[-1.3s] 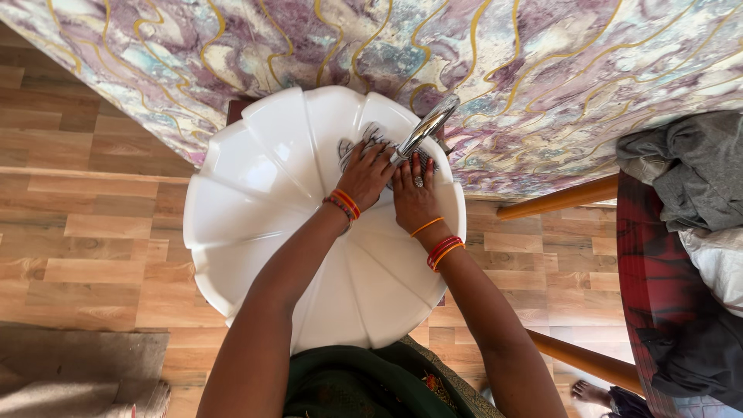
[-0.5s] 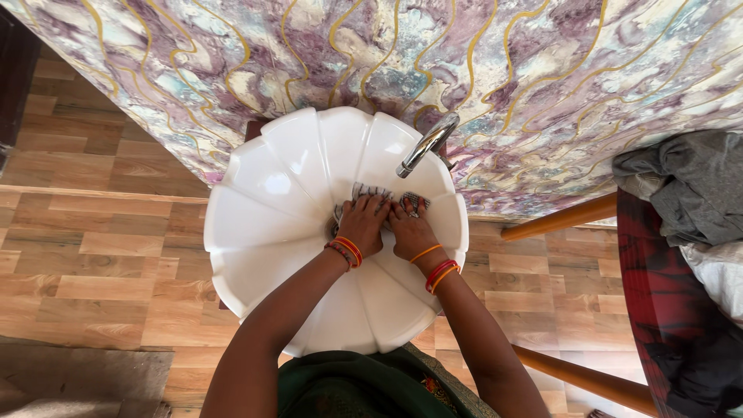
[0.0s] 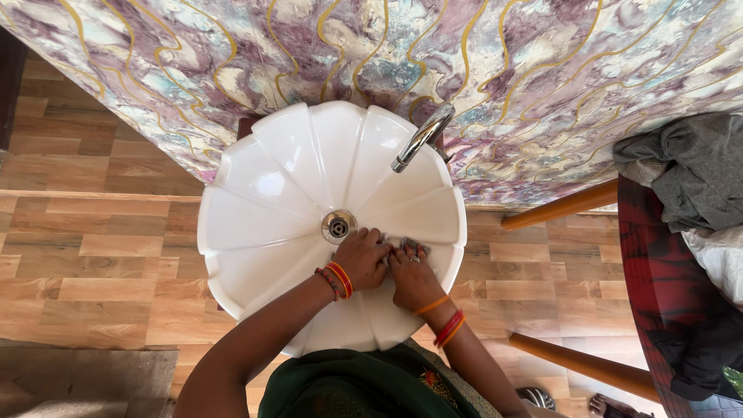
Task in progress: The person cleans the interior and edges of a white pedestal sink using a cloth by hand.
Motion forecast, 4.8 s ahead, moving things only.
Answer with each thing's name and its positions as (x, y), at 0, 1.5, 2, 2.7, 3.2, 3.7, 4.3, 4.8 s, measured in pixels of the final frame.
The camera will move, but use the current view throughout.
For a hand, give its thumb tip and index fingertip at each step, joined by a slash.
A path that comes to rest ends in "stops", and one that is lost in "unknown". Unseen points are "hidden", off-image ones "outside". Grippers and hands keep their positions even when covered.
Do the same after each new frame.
grey and white patterned cloth: (391, 248) (379, 295) (393, 243) (385, 240) (389, 248) (394, 280) (387, 229) (395, 240)
left hand: (379, 265)/(386, 251) (379, 296)/(384, 279) (381, 249)/(388, 238) (384, 258)/(387, 239) (377, 253)/(379, 239) (381, 282)/(390, 272) (379, 241)/(393, 227) (384, 259)/(401, 241)
right hand: (402, 284)/(392, 253) (401, 317)/(396, 298) (395, 282)/(396, 243) (394, 269)/(388, 243) (394, 268)/(389, 244) (400, 305)/(394, 294) (399, 270)/(394, 240) (422, 279)/(403, 254)

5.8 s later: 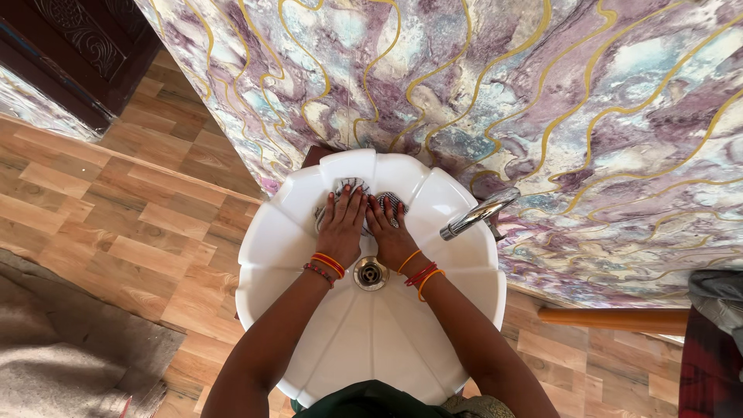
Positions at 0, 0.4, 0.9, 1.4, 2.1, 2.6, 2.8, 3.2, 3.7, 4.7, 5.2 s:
grey and white patterned cloth: (363, 203) (354, 216) (359, 199) (364, 202) (352, 202) (353, 206) (354, 211) (354, 263) (370, 345) (386, 357) (413, 319)
left hand: (352, 229)/(362, 198) (355, 239)/(364, 217) (345, 222)/(344, 181) (351, 237)/(360, 200) (343, 225)/(349, 204) (345, 224)/(353, 201) (347, 237)/(356, 208) (340, 282)/(352, 257) (351, 367)/(368, 339) (366, 384)/(378, 351) (396, 333)/(416, 311)
right hand: (375, 247)/(369, 205) (380, 266)/(365, 226) (392, 234)/(374, 199) (379, 236)/(375, 200) (372, 227)/(361, 200) (372, 239)/(365, 205) (376, 244)/(366, 212) (381, 300)/(365, 270) (396, 383)/(374, 347) (416, 379)/(397, 350) (428, 353)/(421, 317)

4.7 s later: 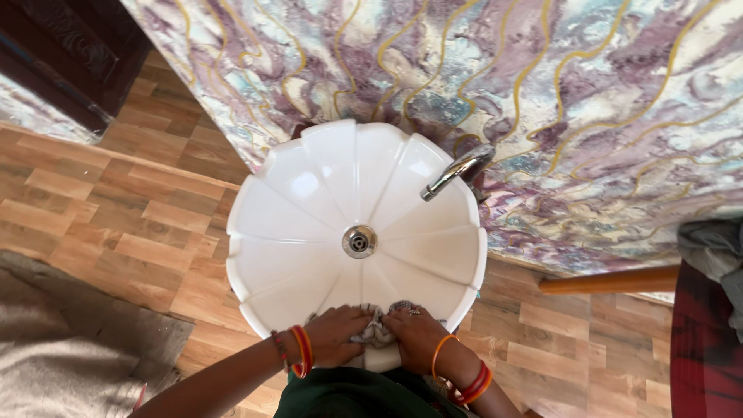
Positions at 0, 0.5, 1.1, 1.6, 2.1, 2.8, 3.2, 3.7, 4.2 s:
grey and white patterned cloth: (376, 324) (403, 288) (410, 233) (400, 309) (408, 266) (400, 171) (393, 179) (397, 242) (428, 238)
left hand: (357, 350)/(369, 320) (386, 302)/(406, 280) (396, 245)/(415, 216) (379, 326)/(400, 302) (386, 276)/(409, 258) (388, 190)/(411, 169) (384, 202)/(400, 174) (384, 260)/(391, 234) (417, 255)/(438, 237)
right hand: (406, 343)/(387, 317) (419, 319)/(411, 286) (419, 265)/(419, 229) (423, 339)/(410, 309) (421, 302)/(415, 267) (415, 213)/(414, 181) (417, 221)/(407, 187) (415, 274)/(403, 245) (434, 287)/(435, 247)

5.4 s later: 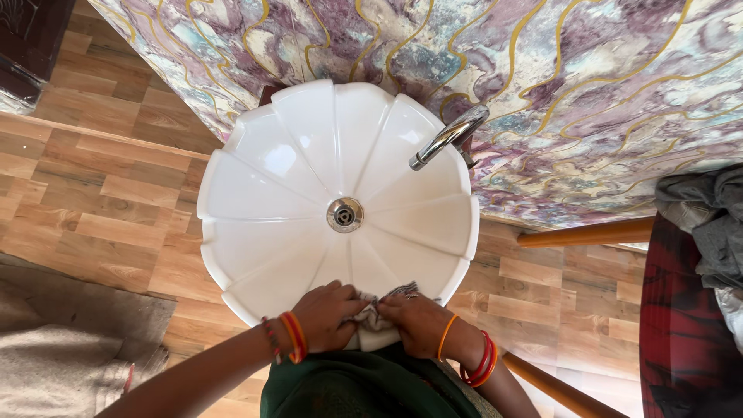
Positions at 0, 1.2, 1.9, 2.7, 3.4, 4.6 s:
grey and white patterned cloth: (371, 313) (293, 153) (327, 162) (347, 129) (350, 154) (366, 256)
left hand: (349, 328)/(367, 305) (293, 177)/(295, 165) (311, 198)/(322, 169) (350, 159)/(360, 127) (346, 192)/(356, 155) (343, 289)/(358, 251)
right hand: (406, 325)/(381, 308) (331, 202)/(309, 170) (343, 206)/(341, 169) (363, 167)/(366, 127) (364, 180)/(363, 154) (385, 287)/(370, 248)

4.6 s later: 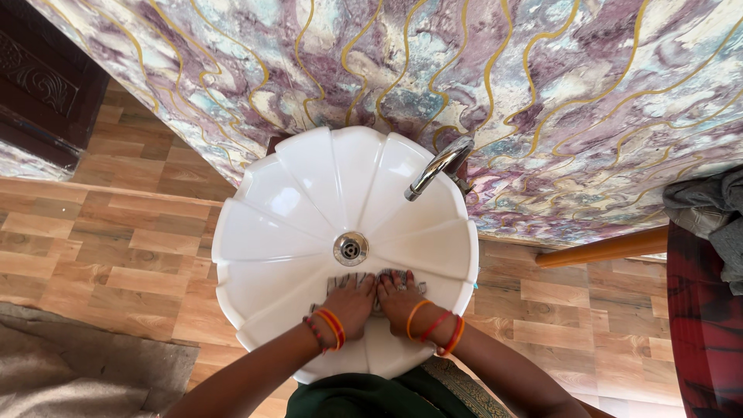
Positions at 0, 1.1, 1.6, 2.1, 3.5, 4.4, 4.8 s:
grey and white patterned cloth: (376, 290) (337, 318) (336, 288) (384, 336) (399, 272) (340, 279) (340, 282)
left hand: (356, 326)/(368, 286) (325, 343)/(339, 318) (324, 305)/(340, 292) (371, 354)/(390, 329) (386, 291)/(398, 274) (337, 305)/(341, 297) (335, 309)/(346, 279)
right hand: (398, 321)/(380, 283) (372, 350)/(351, 314) (362, 321)/(350, 284) (412, 355)/(392, 330) (412, 308)/(411, 275) (365, 328)/(350, 290) (362, 319)/(350, 283)

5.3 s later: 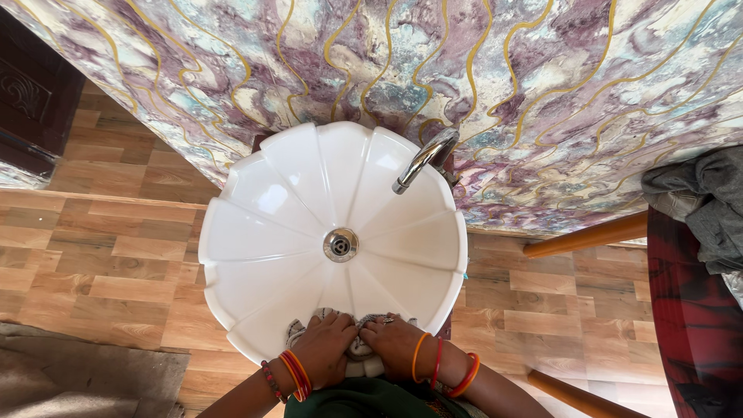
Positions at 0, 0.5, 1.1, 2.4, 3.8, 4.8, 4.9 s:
grey and white patterned cloth: (356, 337) (342, 275) (366, 306) (394, 241) (268, 224) (311, 187) (313, 191)
left hand: (342, 359)/(351, 341) (337, 302)/(348, 277) (352, 329)/(362, 297) (380, 263)/(392, 233) (284, 243)/(286, 227) (322, 213)/(332, 181) (323, 218)/(334, 185)
right hand: (384, 364)/(368, 337) (368, 310)/(353, 277) (394, 332)/(378, 301) (408, 269)/(401, 234) (312, 277)/(297, 245) (350, 216)/(341, 186) (353, 220)/(342, 191)

